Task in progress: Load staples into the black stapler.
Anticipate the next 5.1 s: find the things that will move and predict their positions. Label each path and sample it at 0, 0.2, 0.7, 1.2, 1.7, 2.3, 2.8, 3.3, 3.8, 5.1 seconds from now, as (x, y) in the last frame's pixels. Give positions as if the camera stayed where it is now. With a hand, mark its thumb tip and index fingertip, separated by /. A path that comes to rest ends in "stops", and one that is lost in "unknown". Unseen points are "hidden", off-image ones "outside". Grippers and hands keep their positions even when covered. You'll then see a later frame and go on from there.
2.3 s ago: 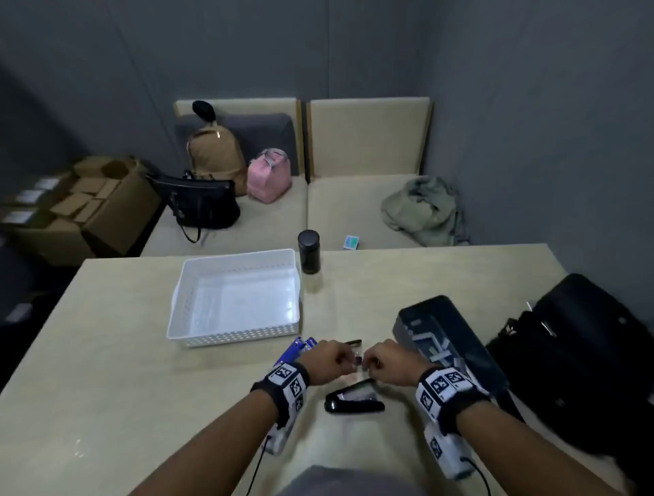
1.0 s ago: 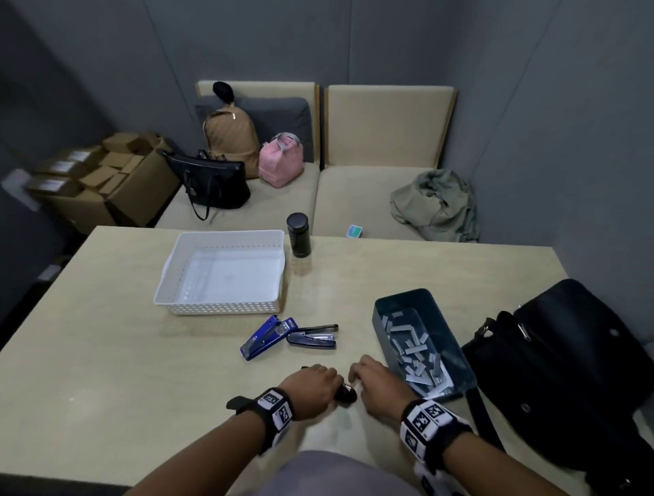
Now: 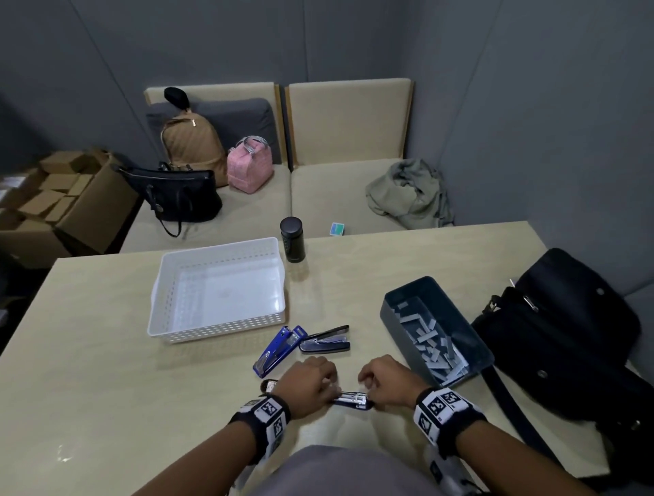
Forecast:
black stapler: (327, 396) (320, 395) (328, 392) (326, 392) (324, 396) (331, 396) (327, 396) (325, 397) (321, 397) (316, 383)
strip of staples: hidden hidden hidden (422, 324) (349, 353) (359, 381) (359, 381) (359, 381) hidden (348, 356)
left hand: (339, 386)/(332, 379) (358, 394)/(346, 385) (355, 376)/(345, 383) (355, 380)/(344, 384) (333, 391)/(330, 393) (330, 392)/(327, 390) (362, 394)/(350, 390) (353, 397)/(337, 391) (330, 397)/(327, 395) (329, 378)/(326, 379)
right hand: (374, 389)/(360, 381) (379, 356)/(366, 356) (434, 324)/(420, 324) (433, 328)/(425, 329) (350, 351)/(349, 354) (360, 388)/(363, 388) (369, 396)/(374, 391) (368, 398)/(376, 396) (360, 395)/(364, 392) (351, 359)/(343, 357)

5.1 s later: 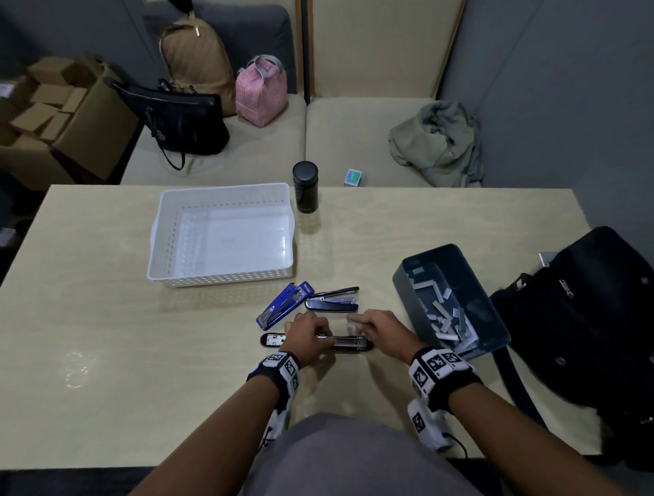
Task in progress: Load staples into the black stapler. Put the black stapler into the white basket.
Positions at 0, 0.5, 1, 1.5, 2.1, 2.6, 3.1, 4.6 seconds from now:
black stapler: (319, 342) (320, 340) (320, 342) (319, 341) (330, 338) (354, 340) (317, 275) (281, 222)
strip of staples: (355, 318) (342, 334) (343, 340) (343, 339) hidden hidden hidden hidden
left hand: (333, 338)/(330, 338) (332, 336)/(329, 336) (334, 337)/(330, 338) (333, 337)/(329, 339) (304, 352)/(302, 335) (340, 341)/(349, 325) (311, 283)/(300, 254) (280, 236)/(271, 231)
right hand: (357, 322)/(349, 319) (347, 335)/(342, 329) (350, 341)/(347, 334) (354, 343)/(352, 338) (358, 342)/(359, 335) (373, 364)/(370, 325) (313, 294)/(315, 291) (333, 311)/(330, 293)

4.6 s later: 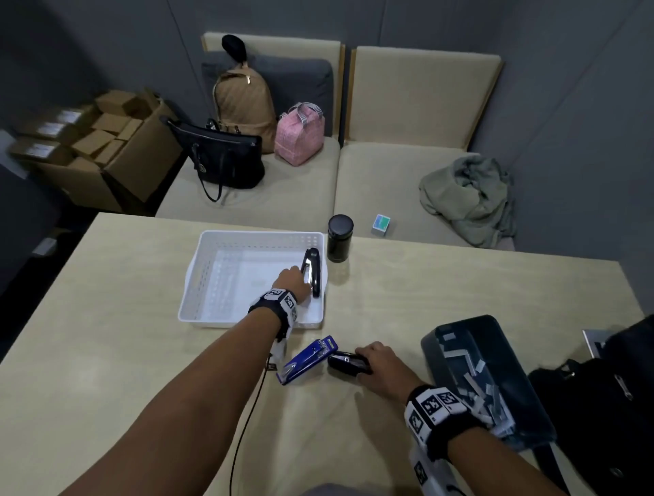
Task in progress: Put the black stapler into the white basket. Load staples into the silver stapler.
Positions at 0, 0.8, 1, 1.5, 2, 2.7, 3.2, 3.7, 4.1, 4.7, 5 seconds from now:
silver and black stapler: (352, 363) (355, 365) (359, 369) (377, 405) (356, 392) (363, 400) (355, 400) (359, 393) stops
left hand: (309, 285)/(300, 279) (299, 284)/(304, 291) (323, 276)/(320, 287) (367, 419)/(368, 395) (346, 411)/(338, 395) (344, 402)/(333, 396) (340, 407)/(352, 393) (359, 397)/(362, 382) (363, 391)/(370, 378) stops
right hand: (358, 374)/(356, 352) (369, 374)/(363, 351) (377, 379)/(372, 359) (405, 401)/(388, 402) (421, 407)/(411, 411) (380, 398)/(382, 391) (383, 402)/(382, 393) (403, 357)/(399, 354) (480, 353)/(470, 349) (463, 364)/(456, 357) (460, 363)/(451, 355)

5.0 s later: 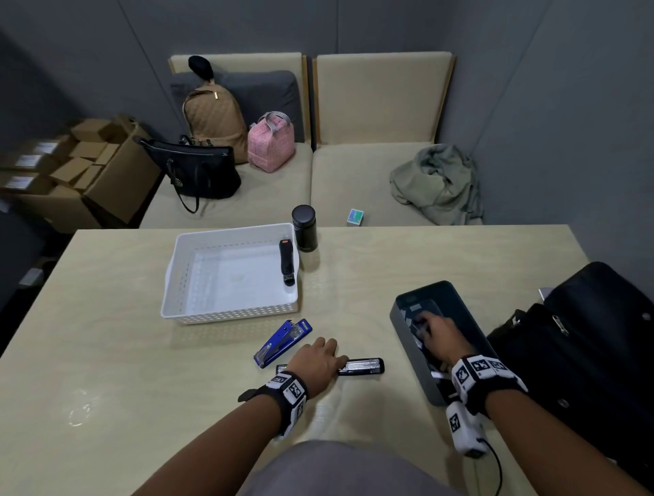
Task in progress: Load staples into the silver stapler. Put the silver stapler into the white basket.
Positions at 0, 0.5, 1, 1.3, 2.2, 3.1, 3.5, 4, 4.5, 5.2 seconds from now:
silver and black stapler: (337, 367) (338, 368) (335, 371) (334, 374) (333, 374) (331, 372) (340, 375) (358, 376) (325, 309) (260, 273)
strip of staples: hidden (417, 278) (352, 366) (349, 370) (347, 370) hidden hidden hidden hidden hidden
left hand: (333, 365)/(343, 355) (335, 366)/(343, 355) (333, 371)/(341, 359) (333, 371)/(340, 359) (334, 371)/(341, 359) (308, 385)/(321, 359) (327, 380)/(328, 364) (336, 376)/(344, 360) (316, 305)/(313, 296) (263, 257)/(259, 277)
right hand: (424, 329)/(417, 324) (417, 277)/(414, 275) (356, 355)/(353, 353) (354, 364)/(353, 365) (353, 367)/(354, 367) (367, 370)/(363, 364) (365, 375)/(362, 365) (359, 405)/(363, 350) (313, 331)/(321, 315) (318, 352)/(318, 332)

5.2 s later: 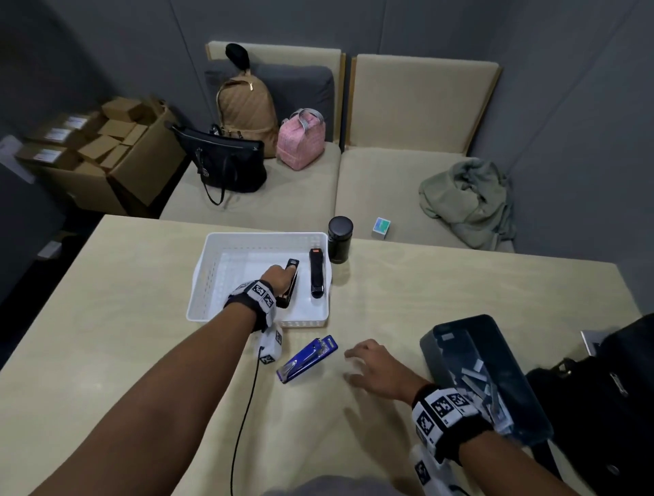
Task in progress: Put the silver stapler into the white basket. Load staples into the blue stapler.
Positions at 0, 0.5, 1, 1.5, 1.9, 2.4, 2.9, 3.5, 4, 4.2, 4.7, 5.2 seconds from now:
silver and black stapler: (288, 282) (303, 273) stops
blue stapler: (307, 358) (307, 358) (325, 349) (366, 383) (364, 388) (346, 387) (349, 386) (354, 387) stops
left hand: (294, 266)/(286, 286) (305, 256)/(298, 270) (320, 359)/(325, 346) (371, 396)/(371, 361) (363, 391)/(354, 375) (315, 385)/(318, 370) (388, 386)/(364, 374) (361, 387)/(349, 380) (359, 385)/(358, 378) stops
right hand: (345, 375)/(345, 352) (351, 365)/(348, 346) (362, 373)/(358, 355) (367, 395)/(364, 376) (376, 387)/(375, 385) (389, 393)/(396, 389) (395, 402)/(396, 394) (395, 399)/(401, 399) (396, 385)/(388, 365) (435, 346)/(427, 333) (473, 384)/(475, 388) (476, 374)/(477, 372)

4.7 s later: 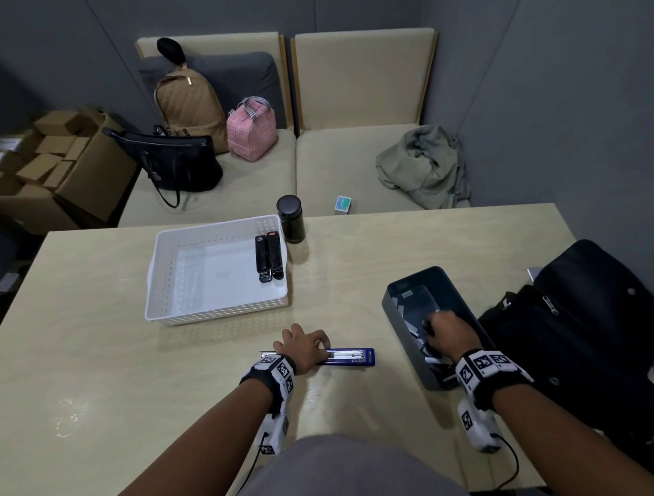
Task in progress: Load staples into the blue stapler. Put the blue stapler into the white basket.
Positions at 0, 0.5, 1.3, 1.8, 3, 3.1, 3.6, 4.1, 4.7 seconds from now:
blue stapler: (324, 357) (324, 356) (324, 357) (325, 357) (326, 358) (323, 356) (315, 351) (348, 352) (347, 369)
strip of staples: hidden hidden (398, 273) (350, 338) (341, 354) hidden hidden hidden hidden
left hand: (328, 353)/(326, 347) (328, 353)/(326, 346) (329, 353)/(326, 347) (330, 351)/(326, 346) (328, 353)/(325, 347) (326, 357)/(323, 348) (286, 353)/(282, 340) (342, 359)/(343, 340) (314, 349)/(328, 340)
right hand: (432, 333)/(435, 337) (435, 323)/(436, 322) (402, 271)/(400, 268) (347, 343)/(342, 339) (353, 357)/(351, 356) (354, 356)/(353, 354) (357, 356)/(349, 342) (353, 379)/(346, 332) (325, 355)/(334, 358)

